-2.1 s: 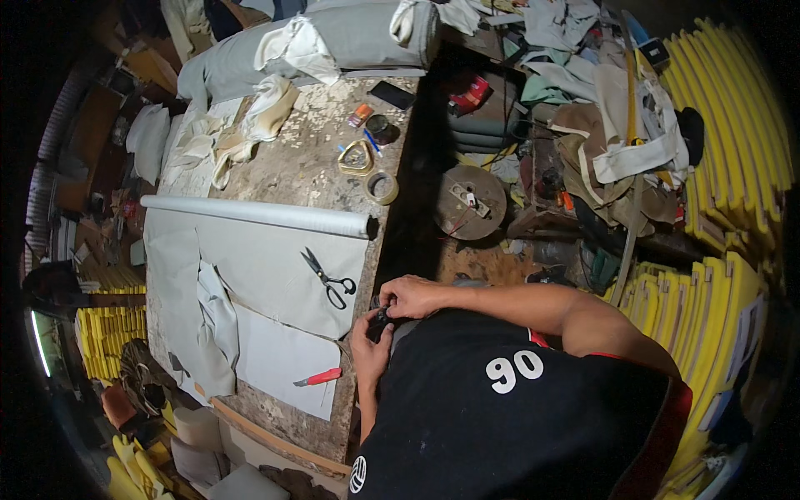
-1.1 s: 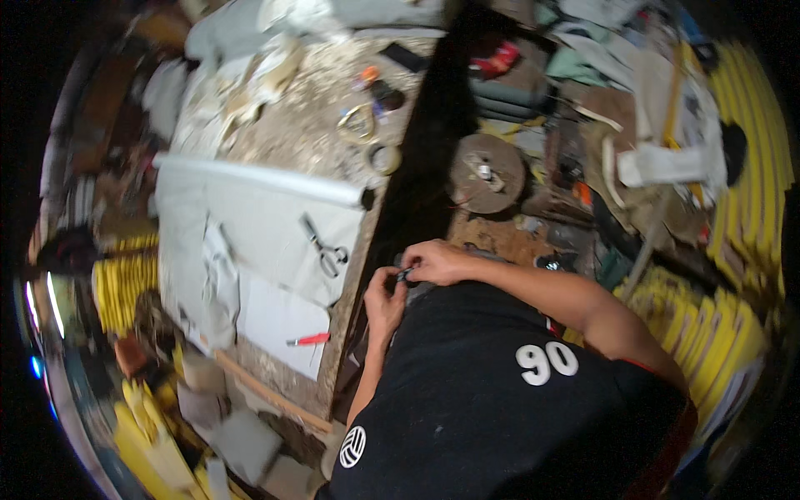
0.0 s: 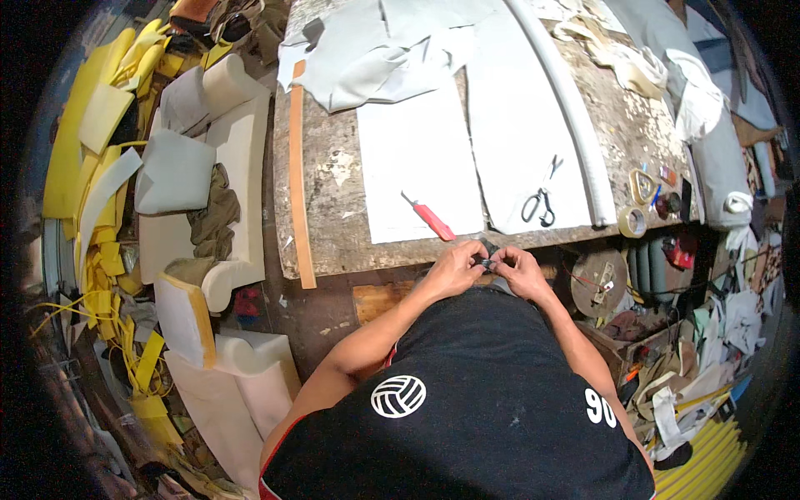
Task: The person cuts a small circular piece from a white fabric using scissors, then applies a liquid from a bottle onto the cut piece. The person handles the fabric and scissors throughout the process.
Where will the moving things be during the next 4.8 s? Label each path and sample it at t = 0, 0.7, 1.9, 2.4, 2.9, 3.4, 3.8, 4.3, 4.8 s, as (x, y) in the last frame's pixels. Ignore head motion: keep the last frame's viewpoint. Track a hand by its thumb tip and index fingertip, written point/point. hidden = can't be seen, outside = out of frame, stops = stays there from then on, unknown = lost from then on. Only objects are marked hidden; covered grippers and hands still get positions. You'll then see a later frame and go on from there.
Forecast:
small black plastic bag: (486, 260) (410, 215) (402, 205) (419, 207) (416, 202) (409, 201) (394, 192) (392, 198) (385, 191)
left hand: (483, 266)/(483, 255) (403, 219)/(398, 213) (398, 199)/(395, 192) (407, 209)/(410, 192) (400, 202)/(406, 202) (406, 211)/(403, 198) (386, 201)/(384, 190) (384, 202)/(388, 193) (370, 191)/(372, 188)
right hand: (496, 263)/(497, 263) (482, 209)/(486, 204) (414, 203)/(410, 194) (435, 197)/(427, 191) (421, 199)/(417, 191) (417, 196)/(410, 188) (413, 192)/(415, 191) (400, 193)/(404, 189) (402, 191)/(400, 183)

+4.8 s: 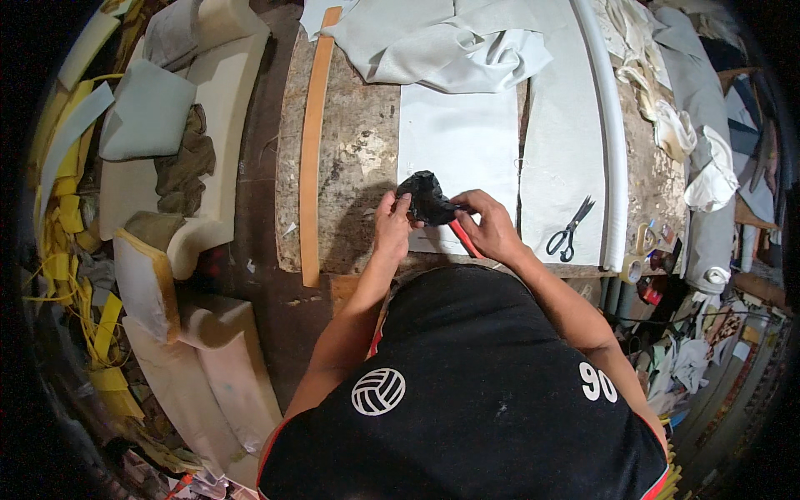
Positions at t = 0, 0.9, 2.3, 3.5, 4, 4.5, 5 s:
small round white button: hidden hidden (434, 203) (425, 234) (429, 245) (424, 258) (423, 293)
left hand: (408, 196)/(410, 192) (413, 206)/(416, 202) (433, 214)/(432, 197) (430, 235)/(431, 226) (432, 242)/(431, 233) (424, 262)/(425, 253) (425, 294)/(424, 287)
right hand: (459, 215)/(456, 204) (443, 211)/(445, 213) (441, 203)/(441, 203) (553, 237)/(562, 241) (559, 246)/(566, 244) (562, 248)/(569, 242) (492, 241)/(498, 226)

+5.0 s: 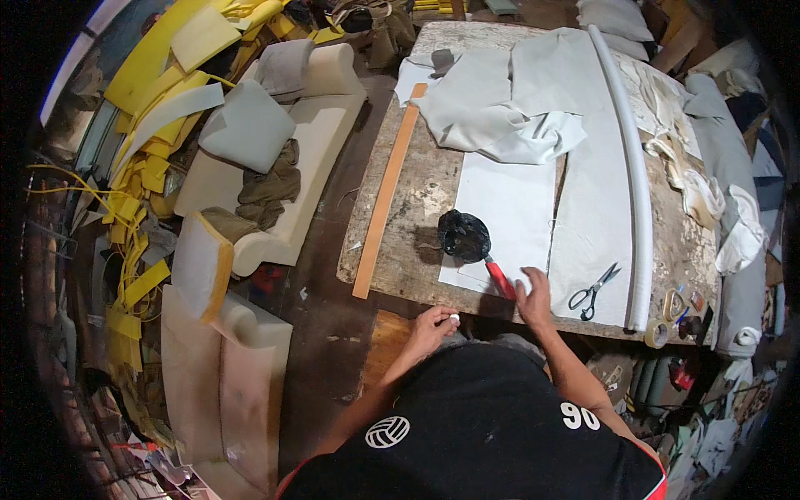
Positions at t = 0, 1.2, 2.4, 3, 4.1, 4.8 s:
small round white button: (454, 319) (266, 328) (259, 209) (314, 153) (394, 136) (418, 101)
crumpled off-white fabric: (500, 115) (500, 115) (500, 115) (500, 115) (494, 102) (475, 86)
left hand: (455, 319)/(455, 314) (261, 331)/(264, 325) (260, 211)/(260, 209) (309, 151)/(314, 149) (452, 107)/(450, 110) (431, 97)/(424, 103)
right hand: (521, 283)/(527, 270) (425, 274)/(432, 257) (261, 203)/(265, 206) (315, 153)/(318, 156) (390, 133)/(400, 139) (419, 100)/(421, 103)

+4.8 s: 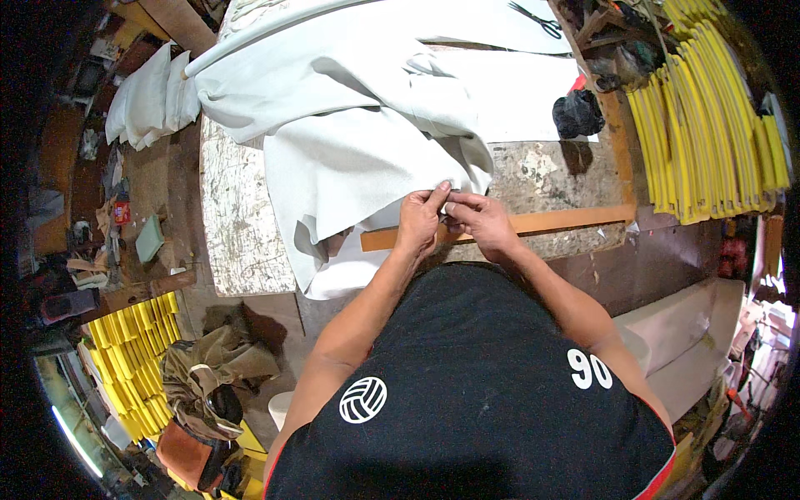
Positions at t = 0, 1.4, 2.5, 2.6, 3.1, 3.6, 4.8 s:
small round white button: (445, 209) (444, 193) (438, 197) (438, 197) hidden hidden hidden
left hand: (445, 183)/(455, 194) (443, 188)/(444, 192) (435, 193)/(432, 190) stops
right hand: (449, 205)/(444, 205) (452, 186)/(461, 179) (446, 191)/(446, 186) (447, 191)/(445, 185) (447, 193)/(445, 185) stops

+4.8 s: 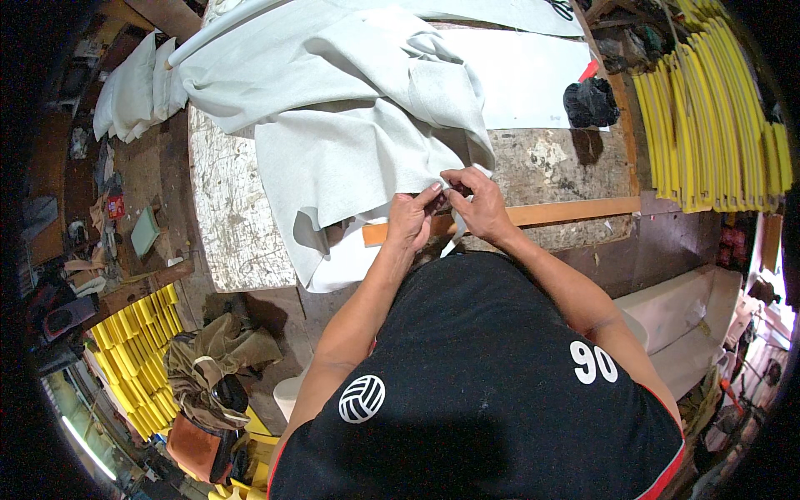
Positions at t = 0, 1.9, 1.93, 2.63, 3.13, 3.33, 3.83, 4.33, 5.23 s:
left hand: (438, 189)/(437, 181) (428, 188)/(432, 182) (428, 188)/(432, 182) (429, 187)/(436, 185) (425, 197)/(421, 205) (431, 195)/(429, 190) stops

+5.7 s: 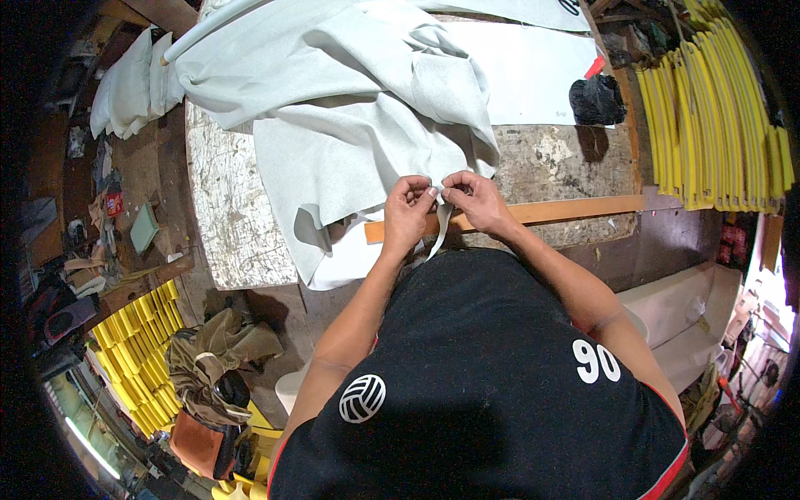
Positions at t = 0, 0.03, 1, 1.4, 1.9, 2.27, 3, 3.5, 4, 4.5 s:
crumpled off-white fabric: (381, 119) (382, 119) (378, 121) (372, 115) (350, 110) (358, 140) (387, 120) (378, 119) (378, 130) (353, 117)
left hand: (434, 189)/(432, 185) (435, 190)/(432, 185) (432, 205)/(436, 203) (440, 200)/(442, 190) (426, 206)/(428, 204) (439, 214)/(437, 210) (429, 218)/(424, 219) (313, 226)/(321, 216) (462, 229)/(456, 232) (350, 261)/(325, 255)
right hand: (445, 192)/(446, 188) (445, 192)/(446, 188) (445, 190)/(448, 185) (450, 192)/(452, 190) (486, 166)/(487, 157) (467, 196)/(464, 187) (490, 186)/(496, 171) (480, 153)/(474, 153) (470, 201)/(472, 186) (496, 101)/(493, 82)

